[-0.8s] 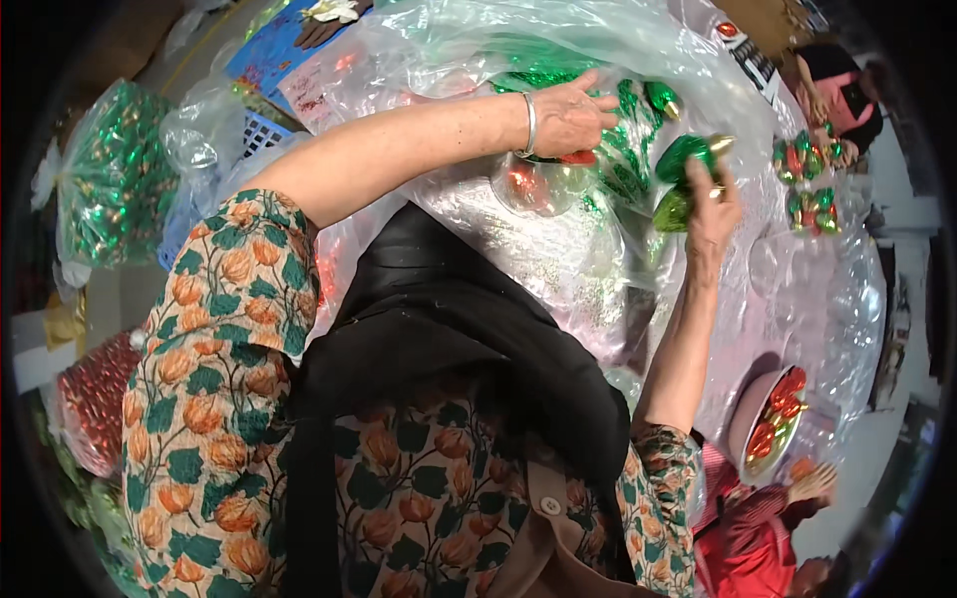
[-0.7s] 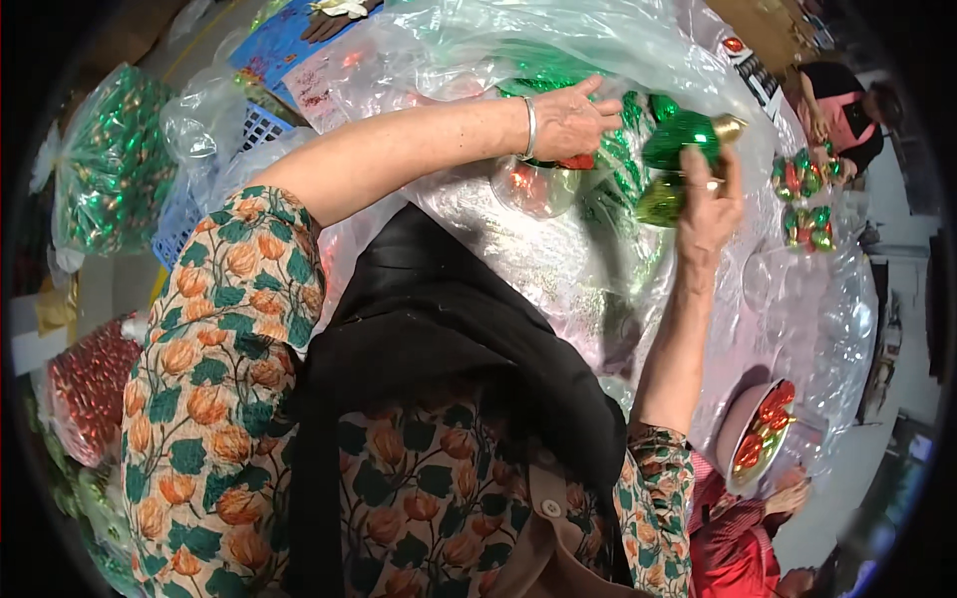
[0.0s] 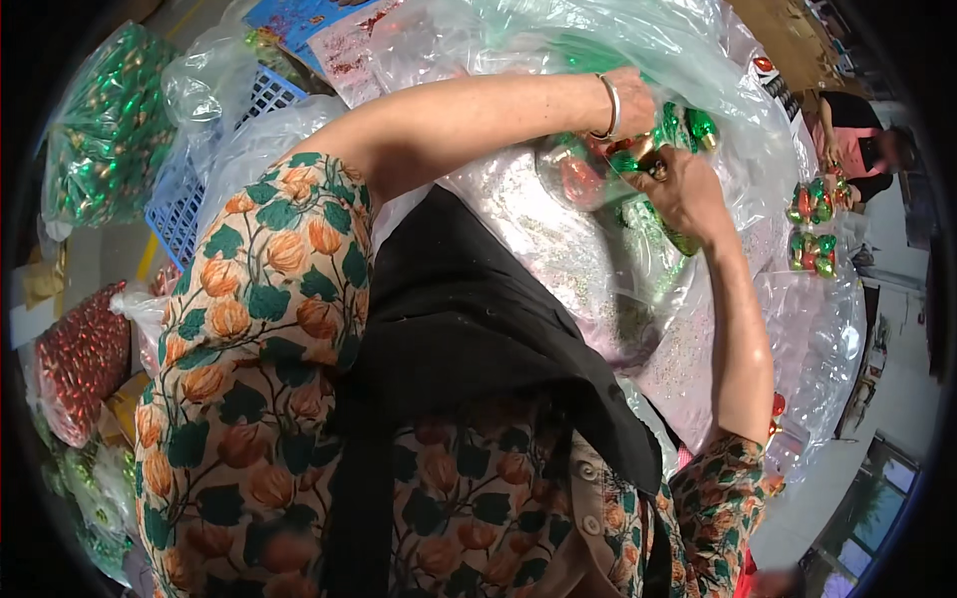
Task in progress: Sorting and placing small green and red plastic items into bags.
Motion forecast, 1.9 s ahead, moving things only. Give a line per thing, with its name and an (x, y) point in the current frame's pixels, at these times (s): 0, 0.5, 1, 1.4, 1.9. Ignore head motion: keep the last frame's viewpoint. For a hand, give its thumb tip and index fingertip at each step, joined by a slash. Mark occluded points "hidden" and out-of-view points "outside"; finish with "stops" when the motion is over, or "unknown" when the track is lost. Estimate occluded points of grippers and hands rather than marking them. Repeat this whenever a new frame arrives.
dark green ornament with gold tip: (639, 157) (626, 167) (625, 161) (617, 159) hidden
lime green shiny ornament: (680, 236) (688, 195) (710, 201) (696, 202) (676, 194)
right hand: (645, 169)/(665, 163) (628, 165)/(628, 156) (634, 167)/(635, 159) (633, 175)/(625, 166) (626, 170)/(637, 160)

